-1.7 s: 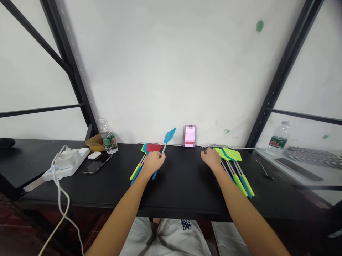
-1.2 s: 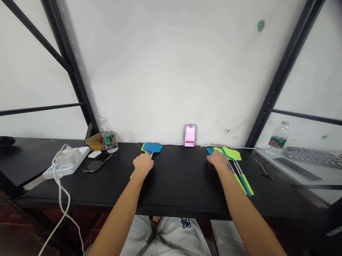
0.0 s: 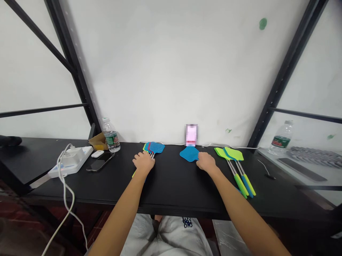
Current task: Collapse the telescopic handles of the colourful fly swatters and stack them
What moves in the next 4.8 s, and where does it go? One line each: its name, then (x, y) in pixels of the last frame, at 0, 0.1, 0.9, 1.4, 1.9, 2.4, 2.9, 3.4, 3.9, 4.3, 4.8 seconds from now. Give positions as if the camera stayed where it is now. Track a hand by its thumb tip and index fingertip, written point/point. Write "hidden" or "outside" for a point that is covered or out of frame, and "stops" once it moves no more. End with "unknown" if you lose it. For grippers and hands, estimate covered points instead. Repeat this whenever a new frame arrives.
blue fly swatter head: (189, 154) (185, 154) (179, 147) (212, 147) (225, 149) (216, 143) (220, 145) (223, 143) (223, 142) (225, 141) (228, 139)
blue swatter handle grip: hidden (235, 188) (210, 164) (188, 154) (183, 158) (183, 168) (183, 168) (182, 166) (183, 166) (184, 166) (186, 166)
left hand: (153, 159)/(144, 155) (152, 159)/(144, 155) (155, 158)/(147, 154) (179, 161)/(177, 156) (179, 164)/(178, 157) (184, 171)/(181, 165) (184, 170)/(181, 169) (183, 169)/(180, 169) (184, 170)/(180, 170) (184, 172)/(180, 170) (185, 173)/(178, 170)
right hand: (199, 162)/(197, 160) (197, 161)/(195, 160) (190, 154)/(191, 158) (199, 148)/(192, 152) (205, 144)/(199, 150) (197, 149)/(196, 150) (195, 146)/(195, 151) (198, 143)/(199, 149) (198, 143)/(200, 149) (199, 143)/(201, 148) (201, 142)/(203, 148)

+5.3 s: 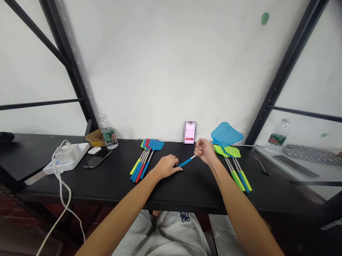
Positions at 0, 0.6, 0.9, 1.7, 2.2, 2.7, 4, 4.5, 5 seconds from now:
blue fly swatter head: (226, 135) (225, 134) (225, 134) (224, 133) (225, 133) (224, 135) (224, 139) (224, 140) (220, 141)
blue swatter handle grip: (185, 163) (185, 163) (185, 163) (185, 163) (185, 164) (185, 165) (182, 162) (183, 161) (178, 158)
left hand: (182, 170)/(176, 167) (182, 170)/(175, 167) (182, 170)/(175, 167) (182, 170)/(176, 167) (182, 170)/(176, 167) (181, 168)/(177, 166) (182, 167)/(181, 166) (181, 164)/(180, 165) (177, 161)/(175, 161)
right hand: (199, 139)/(201, 144) (197, 139)/(200, 144) (197, 139)/(200, 145) (197, 140)/(200, 145) (196, 140)/(199, 146) (196, 141)/(199, 147) (197, 142)/(199, 147) (197, 142)/(199, 147) (193, 145)/(192, 150)

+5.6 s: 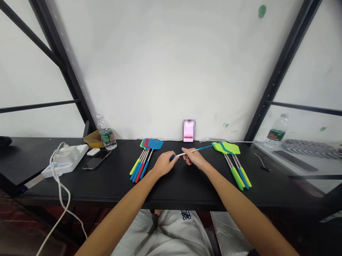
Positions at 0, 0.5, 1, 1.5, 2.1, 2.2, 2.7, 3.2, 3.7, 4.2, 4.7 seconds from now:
blue fly swatter head: (213, 145) (213, 142) (214, 140) (215, 138) (213, 138) (215, 138) (219, 135) (215, 135) (191, 144) (183, 149) (183, 148)
telescopic metal swatter rod: (185, 153) (186, 153) (187, 152) (188, 151) (186, 150) (187, 149) (192, 150) (190, 152) (171, 172) (168, 182) (167, 180)
blue swatter handle grip: (172, 158) (172, 158) (172, 158) (172, 158) (171, 158) (170, 158) (168, 154) (167, 156) (157, 161) stops
left hand: (178, 157)/(176, 160) (179, 157)/(175, 162) (179, 157)/(174, 162) (179, 157)/(174, 162) (177, 156)/(172, 162) (177, 155)/(171, 162) (170, 154)/(169, 155) (170, 155)/(169, 156) (180, 159)/(176, 163) (178, 161)/(174, 166) (179, 159)/(175, 166)
right hand: (182, 148)/(185, 159) (183, 147)/(187, 157) (185, 146)/(189, 154) (189, 144)/(191, 151) (199, 138)/(199, 144) (201, 137)/(201, 143) (206, 137)/(207, 142) (205, 138)/(204, 142) (184, 147)/(183, 153) (178, 156)/(180, 162) (177, 153)/(181, 160)

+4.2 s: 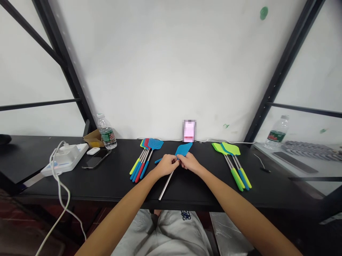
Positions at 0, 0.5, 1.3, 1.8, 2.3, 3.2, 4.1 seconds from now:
blue fly swatter head: (184, 149) (183, 148) (200, 143) (186, 151) (184, 150) (186, 145) (184, 147)
right hand: (178, 156)/(180, 163) (177, 153)/(181, 161) (192, 145)/(194, 149) (186, 155)/(189, 159) (187, 153)/(190, 156) (181, 151)/(181, 154) (180, 152)/(183, 159)

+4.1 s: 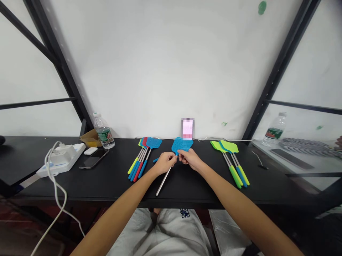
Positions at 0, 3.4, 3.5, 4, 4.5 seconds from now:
blue fly swatter head: (182, 145) (203, 138) (203, 138) (212, 137) (215, 137)
telescopic metal swatter rod: (166, 177) (181, 152) (182, 152) (185, 149) (187, 149)
right hand: (178, 151)/(181, 157) (189, 141)/(192, 148) (189, 141)/(192, 148) unknown

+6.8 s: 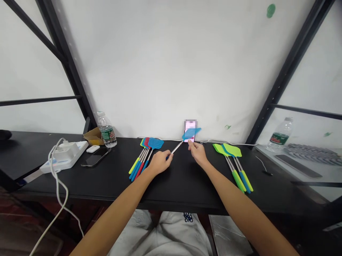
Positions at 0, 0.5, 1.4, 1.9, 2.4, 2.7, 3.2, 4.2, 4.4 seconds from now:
blue fly swatter head: (191, 133) (159, 136) (158, 142) stops
telescopic metal swatter rod: (176, 148) (154, 150) stops
blue swatter handle grip: (167, 157) (146, 176) (146, 170) (146, 167) stops
yellow-green fly swatter: (229, 163) (218, 147) (221, 156) (207, 150) (184, 154) (190, 149) (188, 146) (179, 161) (180, 161)
left hand: (172, 154)/(170, 159) (153, 155)/(150, 158) (151, 157)/(143, 153) (151, 157)/(143, 154) (157, 155)/(148, 151) (179, 154)/(174, 145) (186, 150)/(186, 153) (185, 154)/(186, 160) (187, 152)/(186, 159)
right hand: (190, 140)/(191, 150) (212, 150)/(220, 150) (215, 156)/(217, 152) (195, 143)/(196, 145) (177, 151)/(173, 150) (183, 145)/(181, 147) unknown

